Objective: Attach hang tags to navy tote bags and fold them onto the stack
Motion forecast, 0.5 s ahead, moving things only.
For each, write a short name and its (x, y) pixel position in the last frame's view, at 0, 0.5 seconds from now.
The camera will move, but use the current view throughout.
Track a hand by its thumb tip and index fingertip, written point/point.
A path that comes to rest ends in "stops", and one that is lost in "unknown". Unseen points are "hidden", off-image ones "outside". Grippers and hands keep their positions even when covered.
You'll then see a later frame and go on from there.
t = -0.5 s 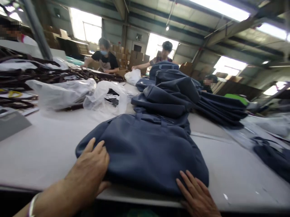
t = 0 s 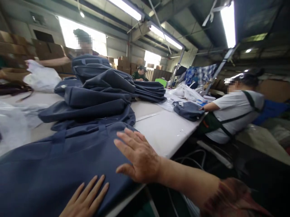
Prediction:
left hand: (95, 215)/(109, 188) (94, 211)/(111, 197)
right hand: (115, 176)/(115, 144) (114, 163)/(113, 142)

